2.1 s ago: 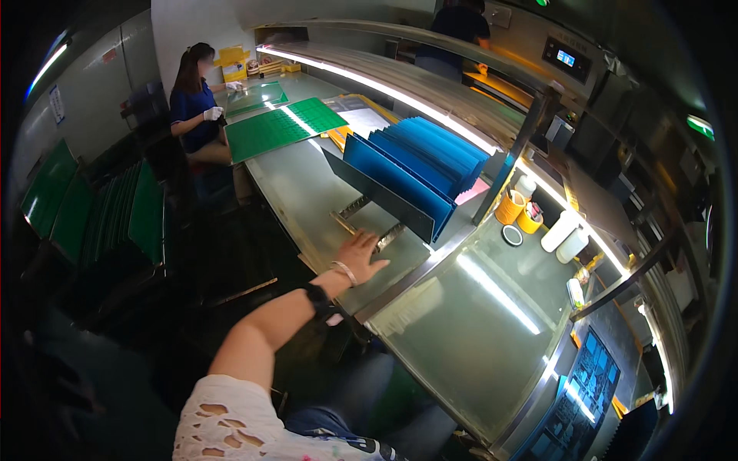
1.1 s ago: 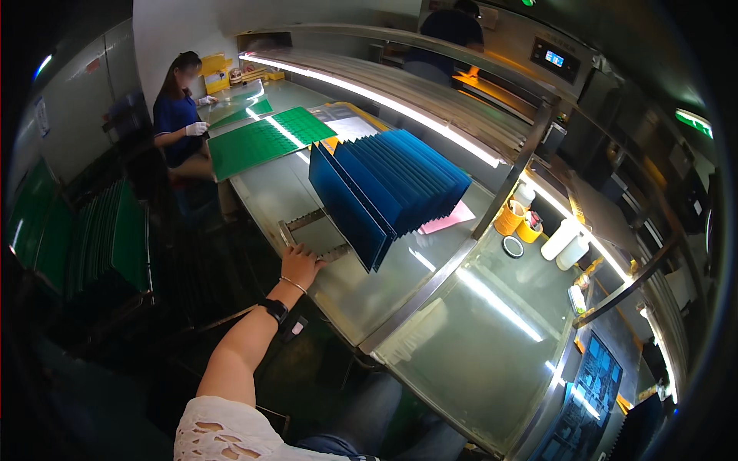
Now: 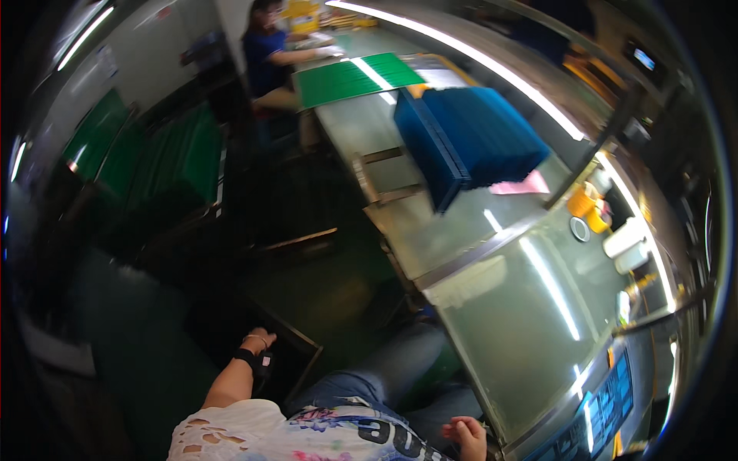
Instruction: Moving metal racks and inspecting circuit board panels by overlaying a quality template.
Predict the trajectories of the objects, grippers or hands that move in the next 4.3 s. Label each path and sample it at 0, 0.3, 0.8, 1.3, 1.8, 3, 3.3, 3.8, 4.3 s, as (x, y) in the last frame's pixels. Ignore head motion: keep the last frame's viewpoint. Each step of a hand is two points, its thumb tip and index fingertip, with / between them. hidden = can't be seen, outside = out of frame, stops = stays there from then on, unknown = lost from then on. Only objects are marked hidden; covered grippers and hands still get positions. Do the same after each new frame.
blue circuit board panel: hidden hidden hidden (265, 323) (277, 332) (285, 344) (293, 338) (489, 334) (513, 394)
left hand: (279, 334)/(270, 329) (270, 385)/(265, 389) (270, 328)/(270, 332) (270, 320)/(267, 330) (261, 322)/(256, 323) (216, 338)/(221, 349) (186, 357)/(214, 349) (328, 377)/(345, 351) (450, 394)/(458, 394)
right hand: (464, 425)/(456, 423) (441, 456)/(433, 452) (295, 434)/(275, 432) (496, 458)/(502, 450) outside (321, 363)/(312, 360) (344, 393)/(331, 378) outside/(512, 454) outside

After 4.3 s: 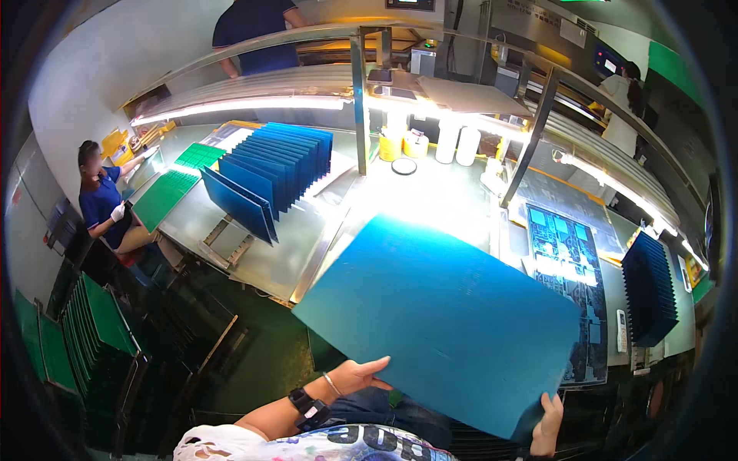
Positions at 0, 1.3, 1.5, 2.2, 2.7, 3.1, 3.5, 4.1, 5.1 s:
blue circuit board panel: (444, 317) (421, 297) (422, 296) (424, 298) (424, 301) (422, 300) (421, 301) (422, 306) (449, 303)
left hand: (386, 358)/(397, 354) (345, 321)/(352, 329) (344, 321)/(352, 329) (344, 322)/(353, 332) (345, 322)/(353, 330) (343, 323)/(352, 332) (342, 323)/(352, 332) (348, 325)/(361, 330) (347, 317)/(355, 319)
right hand: (546, 393)/(547, 381) (566, 391)/(574, 387) (574, 389)/(564, 394) (512, 390)/(501, 394) (524, 391)/(534, 385) (521, 390)/(534, 378) (520, 389)/(534, 376) (522, 390)/(528, 388) (517, 386)/(509, 391)

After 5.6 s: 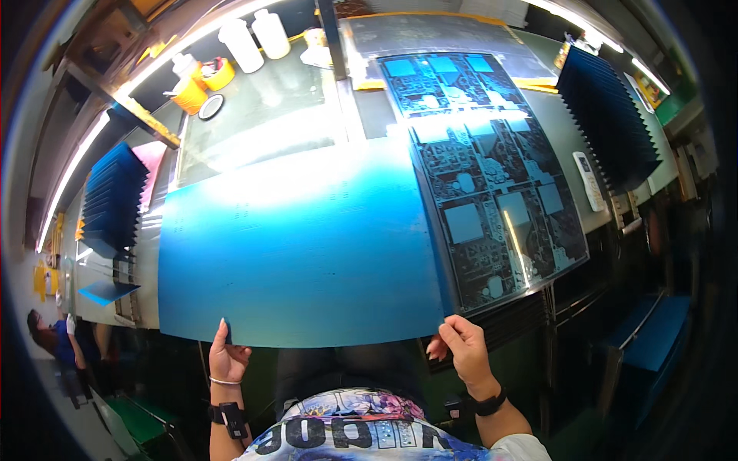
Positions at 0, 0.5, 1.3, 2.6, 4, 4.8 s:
blue circuit board panel: (300, 248) (301, 251) (294, 276) (224, 353) outside (198, 412)
left hand: (222, 322)/(232, 319) (225, 324)/(235, 321) (232, 325)/(241, 315) (259, 445)/(258, 434) outside outside/(253, 460)
right hand: (443, 327)/(438, 337) (447, 340)/(443, 349) (456, 336)/(456, 346) (380, 368)/(349, 334) (237, 404)/(227, 398) (240, 375)/(234, 370)

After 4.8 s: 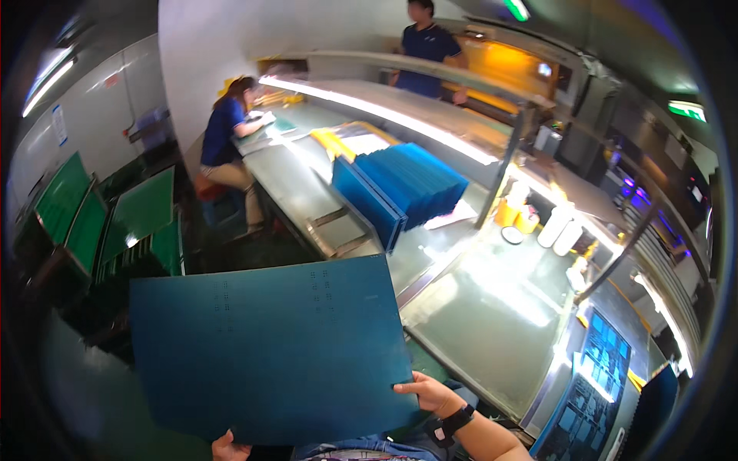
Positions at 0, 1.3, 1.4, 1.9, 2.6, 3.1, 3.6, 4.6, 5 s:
blue circuit board panel: (274, 352) (307, 353) (308, 328) (309, 317) (329, 338) stops
blue circuit board panel: hidden hidden hidden hidden hidden hidden (234, 414) (229, 397) (201, 397)
left hand: (229, 430)/(238, 417) (267, 404)/(282, 400) (267, 389)/(291, 392) (275, 411)/(289, 413) (259, 430)/(267, 430) (264, 429)/(272, 431) (235, 420)/(238, 421) (222, 396)/(222, 403) (164, 392)/(163, 408)
right hand: (397, 388)/(387, 379) (403, 369)/(398, 349) (393, 357)/(394, 336) (345, 329)/(349, 316) (345, 343)/(347, 336) (350, 343)/(357, 327) (428, 357)/(426, 348) (525, 392)/(519, 389) (357, 402)/(353, 419)

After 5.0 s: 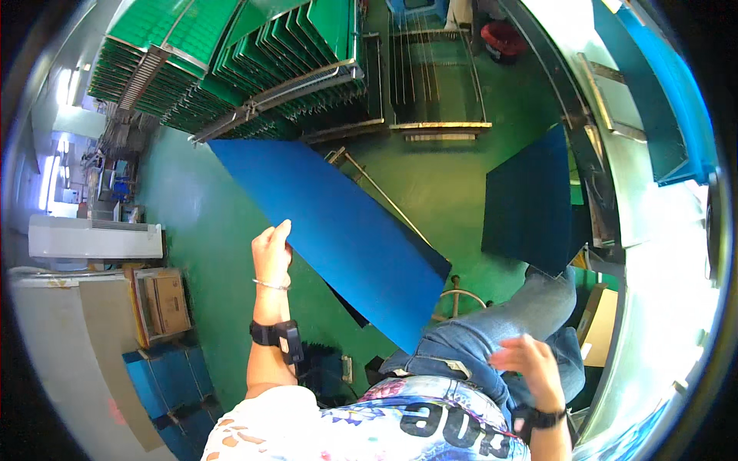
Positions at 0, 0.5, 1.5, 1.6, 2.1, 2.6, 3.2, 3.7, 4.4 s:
blue circuit board panel: (340, 236) (341, 265) (458, 201) (479, 191) (600, 307) (586, 363) (609, 342) (625, 330) (617, 324)
left hand: (287, 220)/(276, 245) (254, 290)/(258, 317) (257, 272)/(275, 242) (284, 280)/(299, 243) (535, 379)/(547, 366) (553, 405)/(563, 394) (584, 361)/(586, 359) (599, 302)/(602, 301) (602, 298)/(600, 305)
right hand: (531, 340)/(509, 349) (456, 336)/(442, 310) (559, 364)/(561, 328) (569, 367)/(573, 334) outside/(564, 451) outside outside/(569, 458) (581, 451)/(582, 446) outside

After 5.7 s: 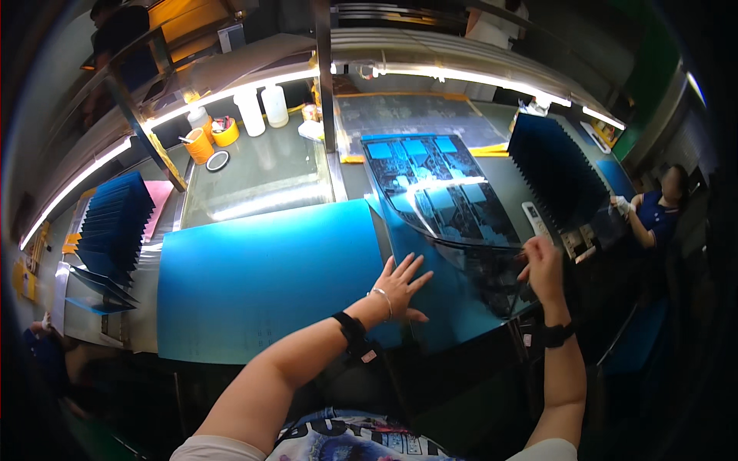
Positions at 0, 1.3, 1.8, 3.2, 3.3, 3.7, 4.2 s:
transparent circuit template film: (452, 207) (533, 158) (522, 166) (386, 268) (331, 264) (271, 289) (275, 292)
left hand: (425, 315)/(431, 272) (444, 320)/(443, 273) unknown
right hand: (537, 240)/(534, 245) (631, 168)/(627, 160) (635, 198)/(634, 190) (559, 319)/(560, 309) (510, 309)/(511, 295) (407, 337)/(410, 336) (406, 343)/(411, 346)

